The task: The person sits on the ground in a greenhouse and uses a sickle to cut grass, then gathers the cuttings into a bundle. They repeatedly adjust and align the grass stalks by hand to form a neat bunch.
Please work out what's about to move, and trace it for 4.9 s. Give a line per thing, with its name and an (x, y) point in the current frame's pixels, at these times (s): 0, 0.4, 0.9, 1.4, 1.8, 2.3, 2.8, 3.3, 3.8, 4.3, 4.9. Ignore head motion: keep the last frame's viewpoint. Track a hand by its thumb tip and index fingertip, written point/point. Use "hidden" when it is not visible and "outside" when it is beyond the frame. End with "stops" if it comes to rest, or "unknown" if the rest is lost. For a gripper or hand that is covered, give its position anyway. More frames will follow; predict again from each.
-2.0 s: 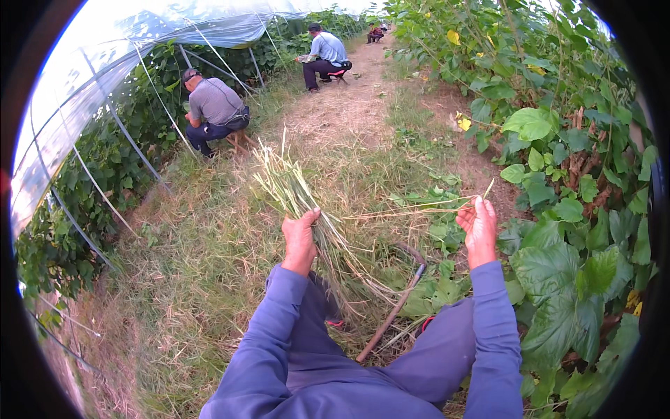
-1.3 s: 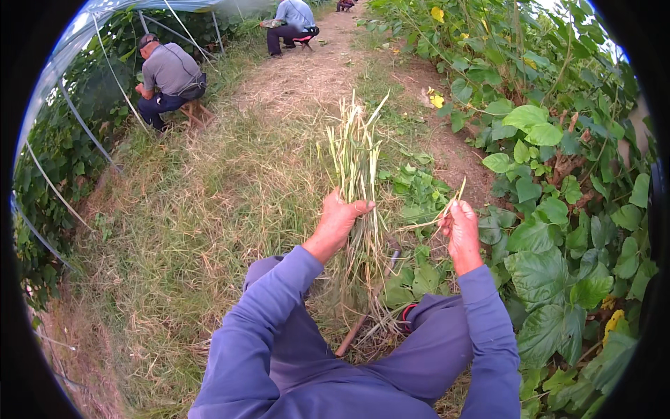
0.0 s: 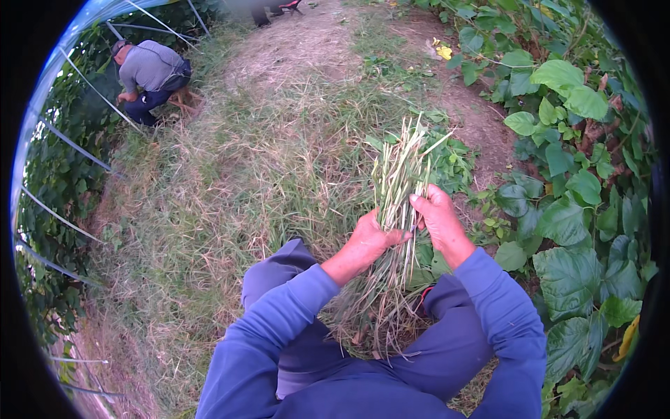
bundle of cut grass stalks: (393, 225) (374, 205) (393, 224) (395, 220) (383, 206) (391, 213) (391, 212) (339, 190) (352, 199) (371, 214) (384, 247)
smaller bunch of cut grass stalks: (417, 220) (434, 216) (414, 225) (418, 224) (423, 222) (416, 232) (415, 234) (446, 219) (444, 223) (436, 229) (424, 245)
left hand: (410, 237)/(410, 211) (395, 217)/(391, 201) (408, 239)/(412, 216) (411, 237)/(412, 217) (398, 218)/(403, 208) (404, 225)/(408, 212) (404, 229)/(408, 214) (358, 188)/(355, 191) (371, 200)/(367, 200) (388, 218)/(385, 215) (395, 250)/(398, 259)
right hand: (412, 195)/(410, 193) (441, 182)/(439, 183) (413, 203)/(409, 203) (416, 202)/(414, 200) (423, 195)/(422, 193) (419, 198)/(419, 197) (416, 201)/(416, 202) (464, 175)/(465, 177) (460, 181)/(457, 185) (451, 187)/(445, 191) (441, 205)/(429, 211)

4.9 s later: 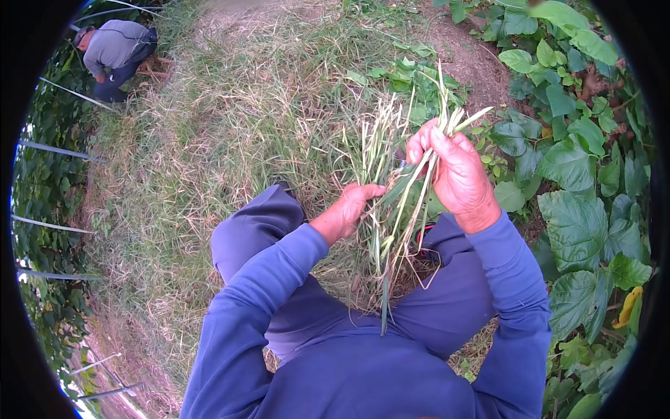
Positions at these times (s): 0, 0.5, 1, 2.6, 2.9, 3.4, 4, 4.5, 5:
bundle of cut grass stalks: (374, 183) (393, 246) (391, 232) (390, 162) (392, 162) (388, 157) (390, 164) (393, 170) (383, 164)
smaller bunch of cut grass stalks: (421, 178) (421, 188) (423, 179) (429, 170) (428, 170) (439, 163) (443, 156) (451, 157) (469, 152)
left hand: (386, 186)/(391, 196) (415, 250)/(425, 249) (417, 234)/(424, 238) (403, 186)/(410, 160) (403, 186)/(410, 161) (402, 178)/(406, 153) (403, 184)/(406, 166) (403, 192)/(407, 174) (396, 184)/(399, 163)
right hand: (439, 131)/(424, 139) (428, 143)/(419, 155) (434, 133)/(421, 147) (412, 144)/(407, 137) (413, 143)/(407, 133) (431, 130)/(427, 124) (445, 121)/(440, 114) (459, 112)/(454, 110) (482, 105)/(477, 110)

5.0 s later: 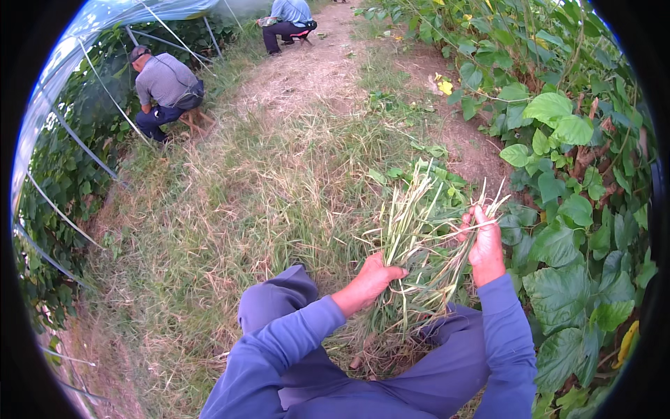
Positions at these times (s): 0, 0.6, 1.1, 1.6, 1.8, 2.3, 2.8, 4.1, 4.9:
bundle of cut grass stalks: (395, 257) (389, 256) (394, 254) (391, 250) (391, 249) (383, 245) (378, 240) (408, 271) (404, 264)
smaller bunch of cut grass stalks: (466, 246) (467, 244) (468, 247) (464, 247) (464, 248) (456, 252) (447, 258) stops
left hand: (404, 273)/(408, 257) (401, 270)/(404, 258) (404, 268)/(405, 257) (402, 265)/(403, 253) (401, 263)/(400, 255) (396, 254)/(395, 249) (390, 249)/(389, 241) (411, 288)/(415, 268) (416, 274)/(415, 265)
right hand: (478, 206)/(474, 210) (481, 205)/(475, 210) (481, 207)/(475, 211) (473, 208)/(468, 212) (469, 212)/(467, 213) (452, 229)/(455, 220) (438, 241)/(442, 230) (447, 225)/(449, 223) (448, 227)/(451, 222)

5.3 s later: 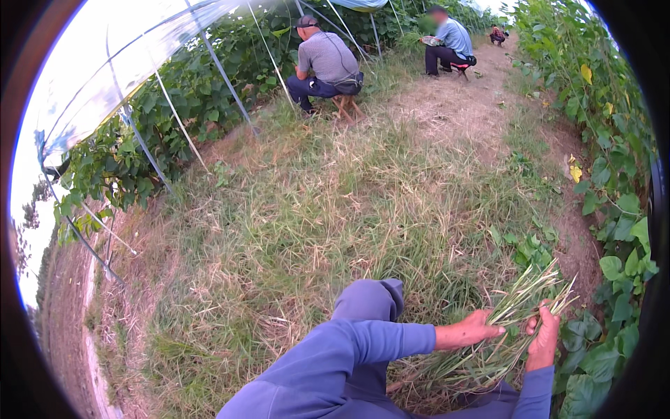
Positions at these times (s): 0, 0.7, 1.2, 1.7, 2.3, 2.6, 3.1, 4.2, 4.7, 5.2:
bundle of cut grass stalks: (495, 319) (494, 321) (499, 307) (493, 298) (488, 303) (489, 306) (488, 313) stops
left hand: (504, 329)/(504, 324) (503, 329)/(504, 323) (507, 317)/(508, 310) (504, 305)/(505, 302) (498, 312)/(500, 309) (497, 315)/(499, 312) (496, 321)/(500, 317) (502, 325)/(507, 319) (504, 325)/(508, 318) (498, 328)/(502, 321)
right hand: (545, 304)/(546, 302) (547, 302)/(546, 301) (552, 299)/(552, 300) (557, 300)/(556, 301) (548, 303)/(546, 303) (540, 304)/(539, 303) (539, 304)/(536, 302) (540, 305)/(544, 299) (550, 304)/(554, 300) (548, 308)/(551, 303)

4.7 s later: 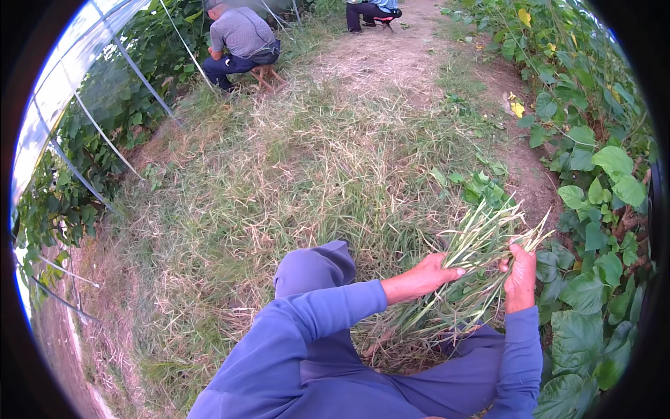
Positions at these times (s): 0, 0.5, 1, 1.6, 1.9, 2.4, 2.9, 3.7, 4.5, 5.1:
bundle of cut grass stalks: (452, 262) (449, 262) (445, 266) (448, 266) (446, 269) (449, 271) (454, 270) (454, 270) (438, 263) (382, 216)
smaller bunch of cut grass stalks: (505, 272) (505, 274) (502, 273) (503, 263) (503, 264) (501, 270) (502, 269) (502, 268) (529, 267) (538, 272)
left hand: (465, 271)/(468, 261) (458, 274)/(462, 266) (456, 276)/(459, 270) (454, 278)/(458, 272) (452, 280)/(455, 274) (459, 281)/(465, 273) (463, 280)/(468, 273) (463, 281)/(466, 273) (450, 268)/(452, 265) (394, 203)/(391, 207)
right hand: (512, 240)/(515, 235) (510, 245)/(512, 239) (507, 239)/(508, 239) (502, 239)/(502, 239) (500, 241)/(501, 239) (505, 239)/(505, 238) (509, 238)/(507, 236) (511, 238)/(510, 229) (562, 240)/(558, 242) (582, 258)/(578, 259)

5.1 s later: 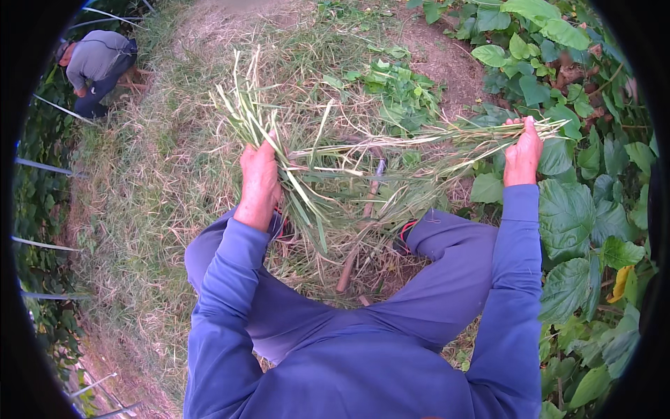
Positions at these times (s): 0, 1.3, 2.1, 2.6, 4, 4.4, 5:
bundle of cut grass stalks: (267, 152) (365, 148) (364, 148) (355, 151) (372, 168) (360, 159) (338, 147)
smaller bunch of cut grass stalks: (482, 141) (404, 166) (405, 161) (423, 145) (415, 159) (410, 157) (417, 154)
left hand: (272, 132)/(273, 137) (372, 150)/(368, 140) (375, 156)/(367, 142) (364, 154)/(358, 145) (388, 175)/(392, 168) (378, 164)/(382, 161) (353, 146)/(356, 149)
right hand: (530, 116)/(525, 118) (375, 157)/(383, 152) (384, 147)/(384, 139) (422, 115)/(425, 116) (395, 139)/(396, 129) (394, 139)/(396, 130) (400, 133)/(400, 131)

